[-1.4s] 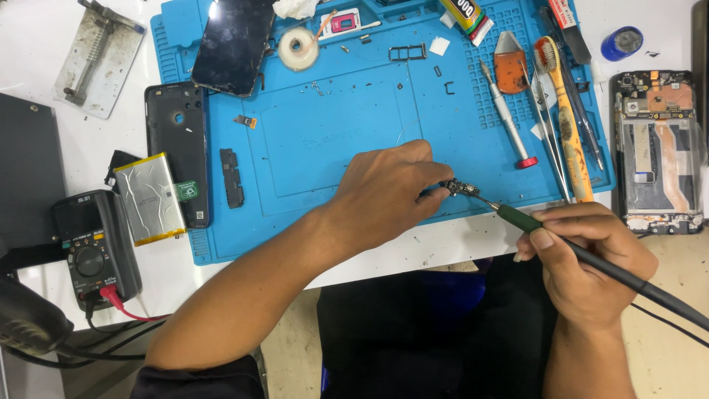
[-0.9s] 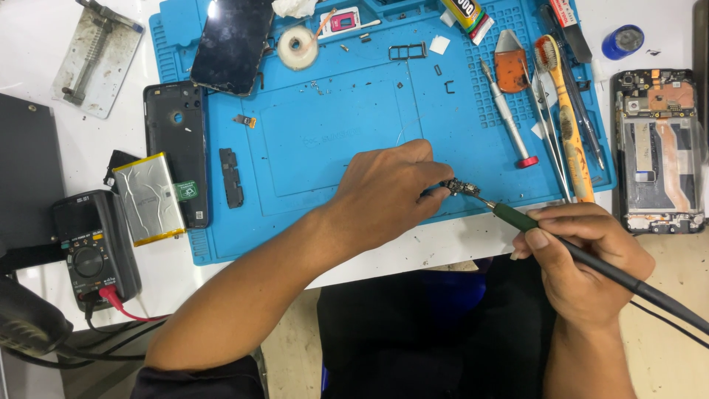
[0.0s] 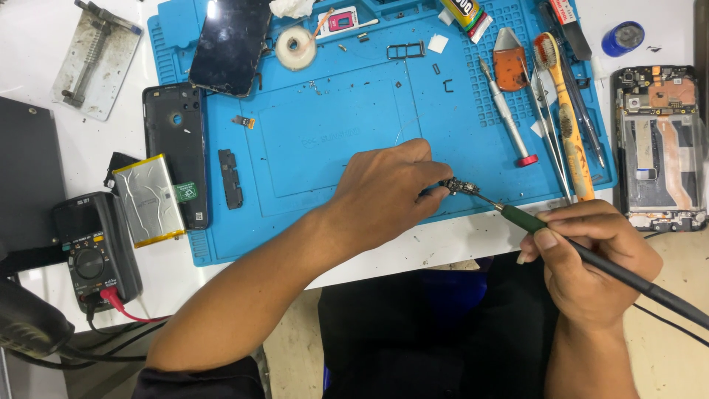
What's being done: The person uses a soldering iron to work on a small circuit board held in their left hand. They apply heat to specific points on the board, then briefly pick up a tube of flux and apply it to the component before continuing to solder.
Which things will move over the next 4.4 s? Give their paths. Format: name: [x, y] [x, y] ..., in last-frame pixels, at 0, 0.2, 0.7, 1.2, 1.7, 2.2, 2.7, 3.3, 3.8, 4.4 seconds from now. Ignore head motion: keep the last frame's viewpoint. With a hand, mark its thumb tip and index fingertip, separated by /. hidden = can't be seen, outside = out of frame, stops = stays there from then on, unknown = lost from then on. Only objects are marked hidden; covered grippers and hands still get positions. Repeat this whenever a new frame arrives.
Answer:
left hand: [443, 185]/[446, 187] [443, 185]/[445, 187] [443, 185]/[447, 186] [443, 185]/[446, 187] [443, 185]/[445, 186] [444, 184]/[446, 187] [443, 185]/[443, 189] [442, 185]/[429, 200] [443, 183]/[430, 199] [444, 186]/[437, 192]

